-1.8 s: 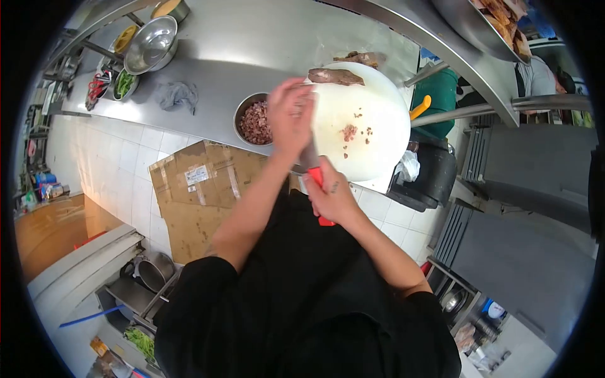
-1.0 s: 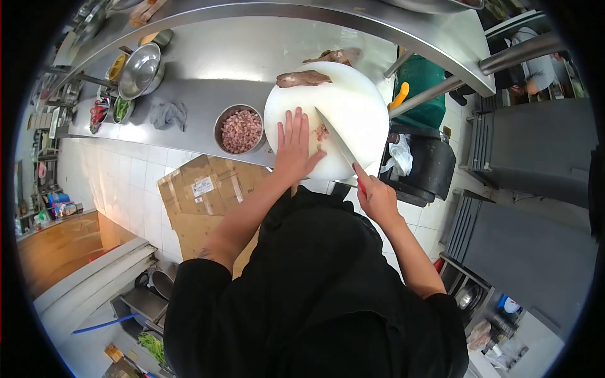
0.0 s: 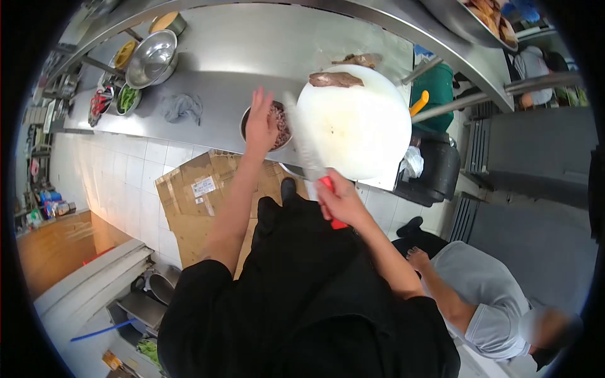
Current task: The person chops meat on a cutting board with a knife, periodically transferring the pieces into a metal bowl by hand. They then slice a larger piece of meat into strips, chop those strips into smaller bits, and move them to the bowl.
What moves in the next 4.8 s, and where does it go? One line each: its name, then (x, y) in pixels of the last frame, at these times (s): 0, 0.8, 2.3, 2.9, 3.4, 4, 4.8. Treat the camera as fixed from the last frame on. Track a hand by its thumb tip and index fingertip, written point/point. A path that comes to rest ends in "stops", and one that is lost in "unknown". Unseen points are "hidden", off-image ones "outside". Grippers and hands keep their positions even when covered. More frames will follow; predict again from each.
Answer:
red-handled chef's knife: (310, 161) (393, 145) (383, 150) (377, 154) (392, 163) (384, 155) (372, 151)
large piece of cooked meat: (335, 79) (347, 133) (340, 130) (345, 131) (341, 130) stops
left hand: (271, 114)/(270, 91) (341, 141)/(351, 123) (343, 141)/(355, 137) (339, 139)/(344, 126) (346, 143)/(352, 135) (340, 140)/(350, 135) (336, 139)/(347, 133)
right hand: (315, 184)/(315, 184) (405, 173)/(403, 156) (401, 171)/(410, 171) (392, 174)/(400, 173) (411, 188)/(419, 184) (403, 179)/(411, 178) (387, 172)/(395, 171)

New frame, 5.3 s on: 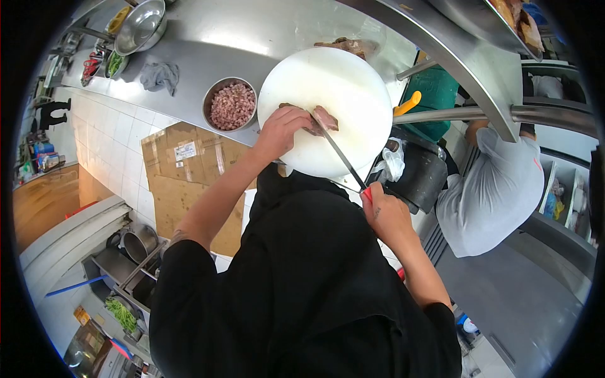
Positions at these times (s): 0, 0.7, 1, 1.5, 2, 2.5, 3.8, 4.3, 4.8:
red-handled chef's knife: (347, 164) (328, 144) (331, 148) (345, 146) (342, 166) (338, 160) (365, 150) (366, 156) (341, 167)
left hand: (293, 128)/(307, 124) (294, 128)/(307, 124) (294, 128)/(306, 124) (295, 129)/(302, 124) (294, 128)/(304, 124) (292, 127)/(301, 124) (307, 125)/(312, 102) (294, 131)/(295, 109) (302, 134)/(307, 130)
right hand: (363, 196)/(375, 195) (343, 174)/(354, 175) (342, 176)/(353, 176) (356, 175)/(360, 178) (357, 199)/(369, 198) (349, 183)/(360, 183) (370, 182)/(376, 177) (369, 184)/(376, 179) (355, 199)/(365, 195)

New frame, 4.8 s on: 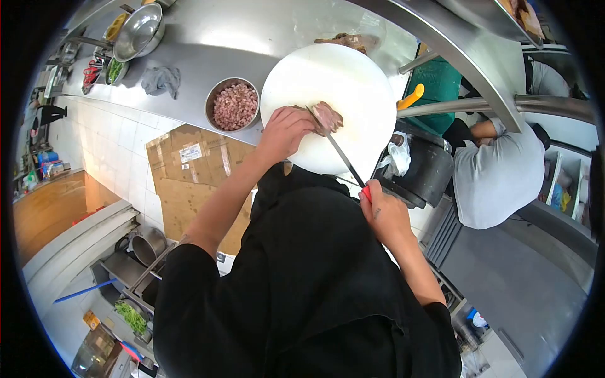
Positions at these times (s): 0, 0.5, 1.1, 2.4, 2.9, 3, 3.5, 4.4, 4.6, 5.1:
red-handled chef's knife: (346, 163) (334, 145) (334, 145) (338, 147) (334, 145) (338, 148) (348, 165) (334, 147) (340, 148) (346, 164)
right hand: (361, 195)/(371, 190) (345, 173)/(356, 172) (347, 175)/(356, 172) (355, 176)/(364, 173) (348, 177)/(357, 173) (354, 175)/(360, 172) (365, 197)/(372, 191) (347, 172)/(354, 169) (353, 176)/(358, 175) (363, 197)/(371, 192)

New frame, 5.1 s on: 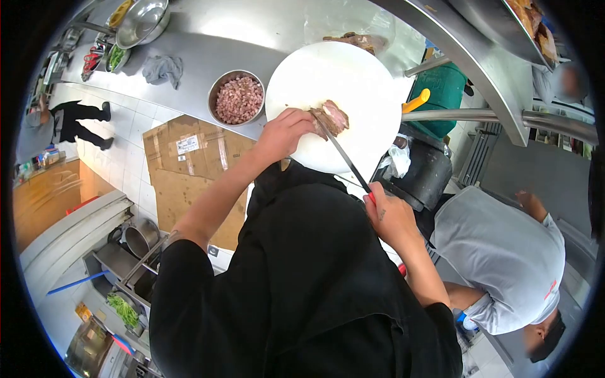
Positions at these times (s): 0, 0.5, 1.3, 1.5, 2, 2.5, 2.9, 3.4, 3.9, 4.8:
red-handled chef's knife: (351, 164) (336, 146) (346, 161) (343, 161) (335, 149) (342, 158) (324, 138) (324, 140) (326, 146) (333, 147)
right hand: (366, 198)/(374, 194) (349, 177)/(359, 175) (362, 192)/(371, 189) (355, 188)/(364, 186) (345, 176)/(354, 173) (357, 186)/(364, 183) (336, 164)/(344, 160) (338, 166)/(346, 163) (338, 174)/(347, 170) (344, 178)/(352, 176)

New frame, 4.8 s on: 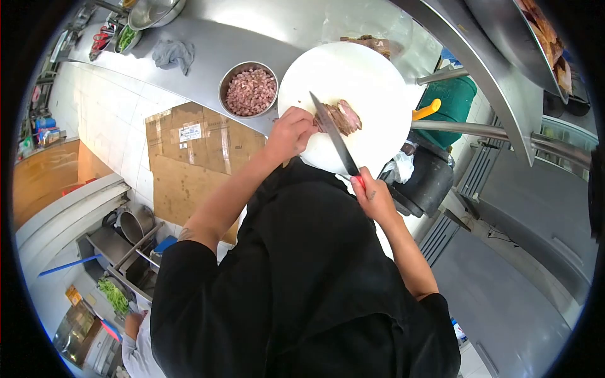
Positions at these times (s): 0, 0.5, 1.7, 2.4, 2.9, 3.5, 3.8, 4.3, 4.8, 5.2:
red-handled chef's knife: (342, 148) (385, 149) (384, 154) stops
short end slice of meat: hidden (319, 123) (322, 125) (319, 128) (306, 127) (314, 68) (315, 67) (316, 69) (318, 68) (316, 73)
left hand: (312, 130)/(313, 131) (315, 133)/(323, 108) (317, 137)/(319, 125) (316, 139)/(322, 125) (313, 133)/(308, 119) (323, 75)/(311, 64) (318, 71)/(316, 61) (316, 76)/(320, 68) (317, 74)/(321, 64) (314, 77)/(323, 72)
right hand: (351, 180)/(359, 179) (383, 175)/(387, 177) (382, 179)/(389, 176) stops

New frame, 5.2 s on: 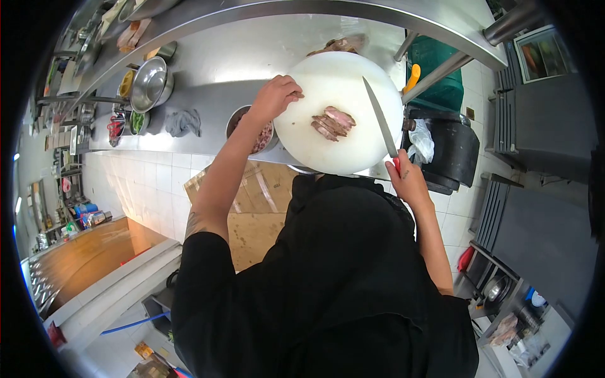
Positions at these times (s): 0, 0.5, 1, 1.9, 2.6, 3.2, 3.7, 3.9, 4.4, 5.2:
red-handled chef's knife: (388, 139) (388, 139) (387, 138) (388, 138) (388, 138) (387, 139) (379, 140) (374, 139) (372, 148) (370, 150)
narrow brown meat slice: (324, 131) (324, 131) (323, 133) (286, 105) stops
wide brown meat slice: (331, 125) (331, 125) (331, 125) (331, 125) (317, 134) (303, 132) (291, 131) stops
pink meat slices: (339, 117) (339, 117) (339, 117) (339, 117) (339, 117) (342, 118) (348, 129) stops
left hand: (295, 98)/(300, 90) (318, 134)/(316, 114) (316, 135)/(315, 123) (278, 102)/(274, 94) (313, 138)/(316, 128) (336, 126)/(347, 114) (339, 136)/(347, 125) (346, 138)/(352, 135) stops
right hand: (388, 162)/(396, 160) (388, 163)/(396, 159) (388, 162)/(396, 157) (388, 163)/(396, 157) (389, 162)/(396, 158) (388, 161)/(399, 160) (389, 163)/(396, 162) (387, 163)/(394, 162) (386, 171)/(394, 169) (386, 175)/(393, 172)

